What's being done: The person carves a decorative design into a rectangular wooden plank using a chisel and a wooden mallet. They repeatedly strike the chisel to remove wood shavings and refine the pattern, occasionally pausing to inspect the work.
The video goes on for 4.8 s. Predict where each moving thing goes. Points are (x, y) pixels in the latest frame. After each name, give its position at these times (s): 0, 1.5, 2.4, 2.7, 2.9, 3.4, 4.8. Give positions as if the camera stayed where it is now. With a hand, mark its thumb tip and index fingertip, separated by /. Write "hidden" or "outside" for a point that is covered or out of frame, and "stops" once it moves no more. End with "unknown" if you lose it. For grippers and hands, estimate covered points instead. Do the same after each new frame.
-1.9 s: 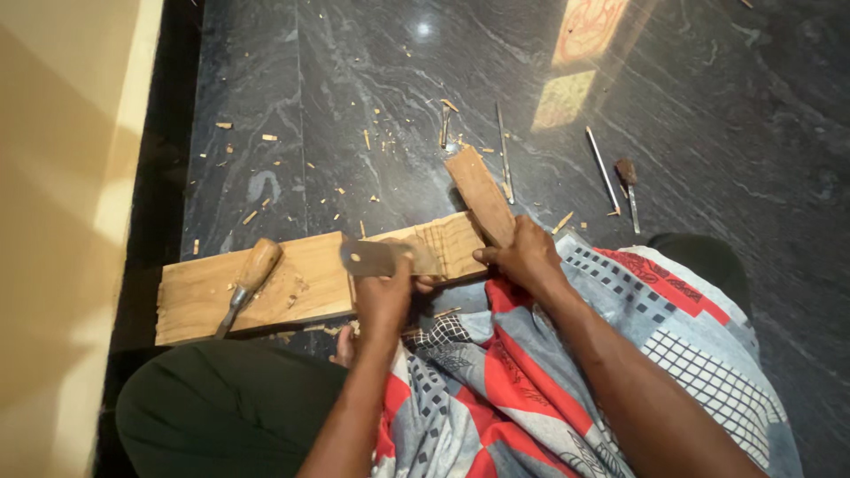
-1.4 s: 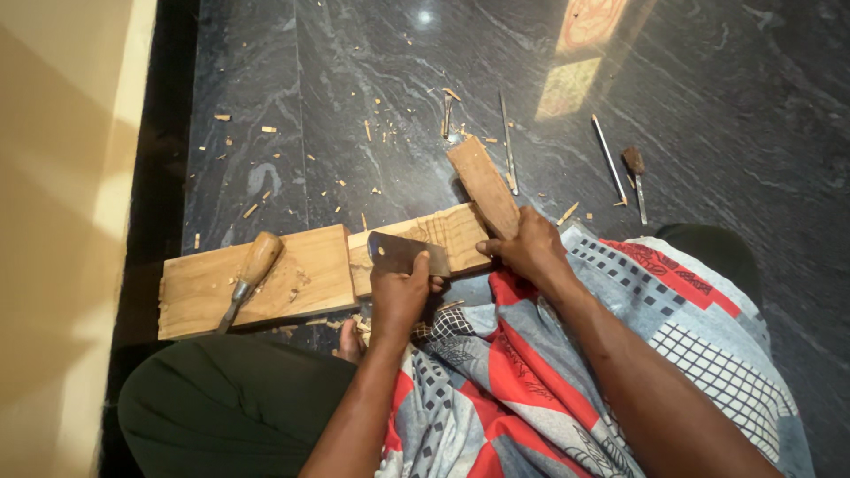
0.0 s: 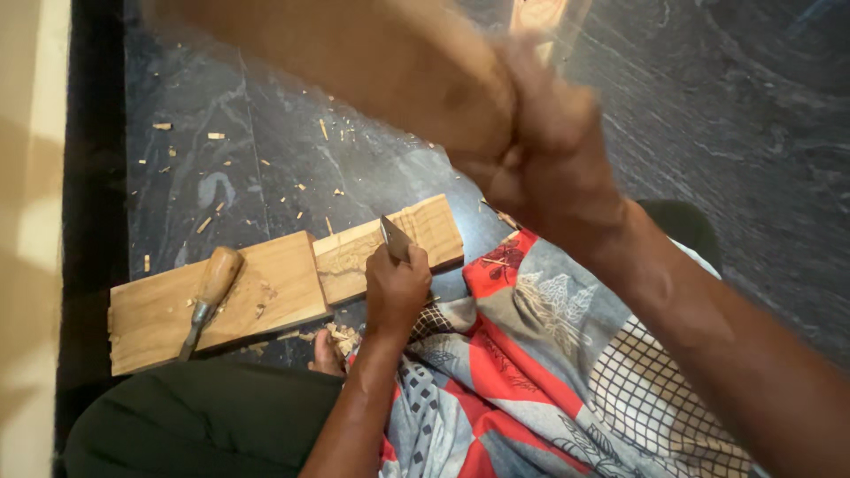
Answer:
flat metal chisel blade: (397, 240) (340, 243) (375, 253) (375, 252) (354, 248) (388, 251) (387, 249)
wooden block mallet: (359, 66) (521, 152) (511, 146) stops
left hand: (412, 245)/(409, 256) (356, 233)/(359, 230) (390, 247)/(398, 254) (385, 243)/(389, 250) (369, 238)/(376, 242) (402, 245)/(403, 251) (402, 244)/(406, 256)
right hand: (473, 152)/(465, 113) (506, 222)/(528, 191) (498, 221)/(523, 185) (498, 221)/(526, 185) (499, 223)/(526, 189) stops

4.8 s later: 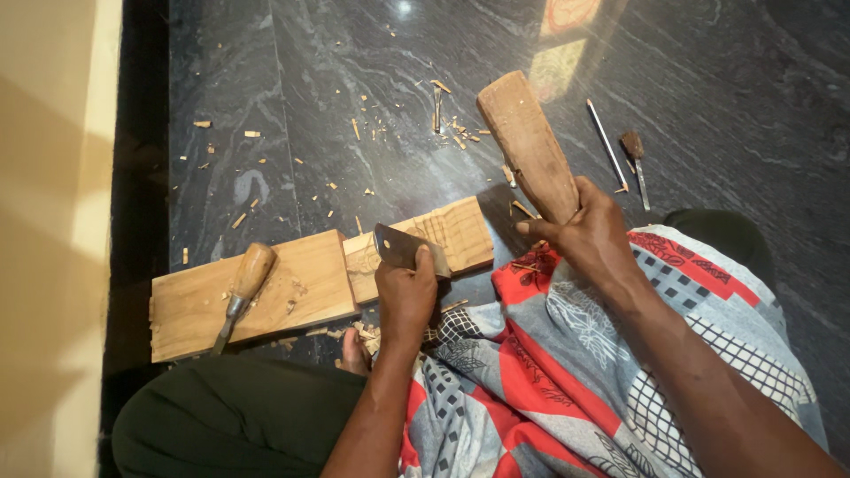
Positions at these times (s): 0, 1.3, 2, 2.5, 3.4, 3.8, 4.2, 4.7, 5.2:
flat metal chisel blade: (409, 251) (408, 252) (407, 247) (410, 248) (429, 247) (418, 242) (392, 239) (417, 249) (416, 243)
wooden block mallet: (530, 150) (390, 212) (369, 208) (371, 211) (398, 218) (558, 149) stops
right hand: (521, 228)/(547, 193) (457, 186)/(451, 177) (436, 175)/(441, 165) (445, 180)/(442, 168) (501, 206)/(490, 188) (547, 227)/(582, 185) (554, 226)/(586, 192) stops

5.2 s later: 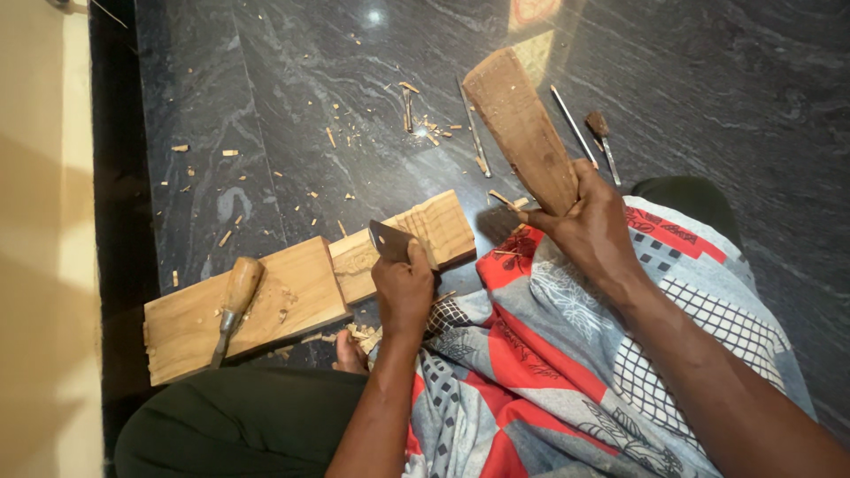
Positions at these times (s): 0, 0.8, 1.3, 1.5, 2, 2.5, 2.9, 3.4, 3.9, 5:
flat metal chisel blade: (397, 243) (360, 237) (337, 234) (337, 234) (359, 217) (487, 206) (485, 210) (488, 206) (474, 209) (467, 202)
wooden block mallet: (522, 134) (434, 215) (500, 185) (492, 192) (491, 191) (564, 115) (643, 67) (622, 76) (678, 56) (556, 141)
left hand: (416, 241)/(424, 256) (431, 241)/(429, 242) (348, 220)/(357, 225) (346, 221)/(350, 212) (350, 187)/(354, 194) (520, 191)/(497, 181) (512, 199)/(495, 190) (507, 200)/(489, 189) (491, 207)/(473, 193) (480, 202)/(459, 189)
right hand: (522, 216)/(547, 180) (512, 209)/(512, 179) (508, 239)/(519, 215) (501, 243)/(519, 223) (499, 241)/(507, 228) (554, 182)/(561, 167) (593, 139)/(619, 128) (580, 148)/(603, 137) (633, 138)/(659, 129) (568, 206)/(605, 161)

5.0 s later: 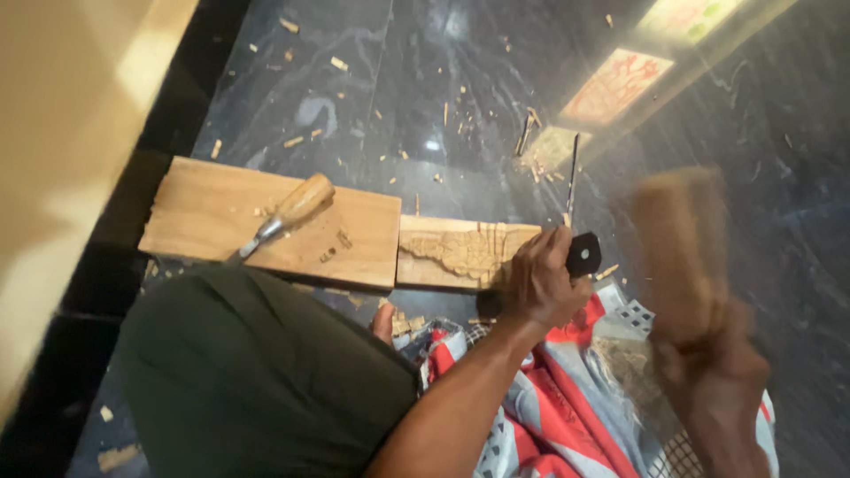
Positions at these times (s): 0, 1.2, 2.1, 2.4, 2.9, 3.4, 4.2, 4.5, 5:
wooden block mallet: (681, 259) (769, 271) hidden hidden (768, 245) (647, 268) (716, 273) (712, 272) (761, 257)
left hand: (577, 267)/(568, 245) (590, 271)/(581, 252) (583, 255)/(572, 241) (582, 261)/(572, 240) (578, 271)/(572, 247) (577, 278)/(569, 253) (597, 277)/(585, 258) (587, 275)/(579, 254) (583, 264)/(573, 241)
right hand: (660, 316)/(716, 299) (678, 320)/(710, 314) (778, 334)/(780, 346) (791, 342)/(792, 350) (686, 322)/(734, 308) (640, 334)/(690, 307) (644, 329)/(674, 319) (642, 331)/(674, 319) (667, 325)/(719, 300)

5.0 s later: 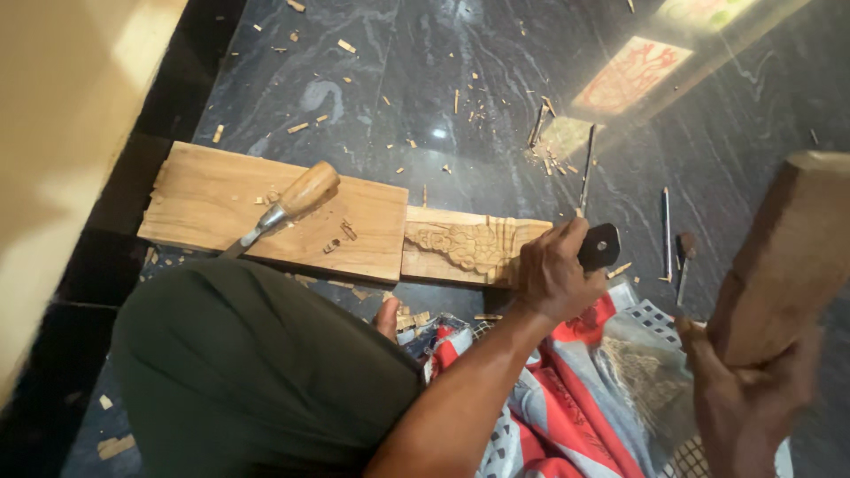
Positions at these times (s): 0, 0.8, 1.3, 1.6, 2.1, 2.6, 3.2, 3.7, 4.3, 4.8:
flat metal chisel blade: (582, 252) (578, 287) (574, 269) (574, 266) (576, 261) (574, 264) (574, 263) (572, 259) (567, 266) (574, 263)
wooden block mallet: (784, 262) (760, 273) (740, 273) (742, 272) (744, 271) (716, 246) (752, 246) (695, 246) (756, 260) (752, 261)
left hand: (594, 263)/(585, 238) (615, 300)/(605, 278) (599, 274)/(589, 254) (598, 271)/(588, 251) (591, 270)/(583, 247) (597, 272)/(585, 247) (592, 271)/(583, 249) (592, 269)/(581, 242) (599, 276)/(589, 248) (600, 271)/(590, 248)
right hand: (680, 328)/(736, 305) (669, 329)/(709, 318) (661, 330)/(701, 320) (660, 331)/(703, 319) (662, 330)/(703, 320) (669, 320)/(725, 294) (679, 312)/(714, 306) (674, 317)/(712, 299) (672, 314)/(721, 307) (672, 318)/(719, 314)

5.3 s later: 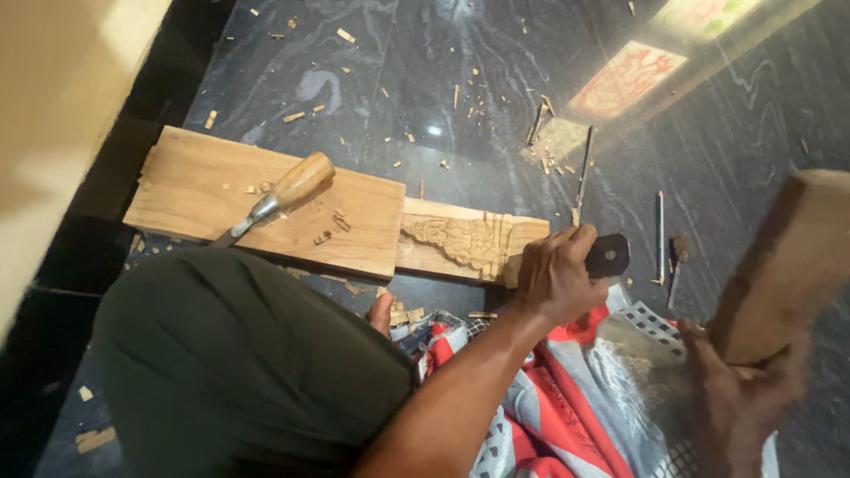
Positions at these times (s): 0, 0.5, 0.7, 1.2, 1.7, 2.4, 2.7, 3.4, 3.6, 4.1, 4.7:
flat metal chisel blade: (578, 262) (579, 255) (580, 252) (575, 244) (455, 229) (461, 249) (473, 250) (464, 252) (467, 251) (495, 236) (504, 245)
wooden block mallet: (786, 270) (663, 244) (677, 241) (695, 257) (682, 265) (694, 273) (693, 272) (678, 272) (678, 272) outside (655, 215)
left hand: (604, 273)/(587, 247) (597, 267)/(584, 240) (599, 262)/(584, 238) (586, 233)/(574, 224) (448, 175)/(446, 166) (471, 245)/(466, 209) (486, 251)/(485, 218) (482, 248)/(472, 241) (486, 246)/(474, 241) (509, 248)/(492, 255) (515, 250)/(503, 247)
right hand: (683, 322)/(737, 313) (664, 317)/(710, 288) (667, 309)/(709, 282) (656, 319)/(701, 299) (638, 331)/(671, 306) (651, 342)/(681, 313) (654, 342)/(679, 313) (643, 343)/(670, 318) (642, 343)/(669, 317) (754, 310)/(834, 300) (632, 299)/(677, 269)

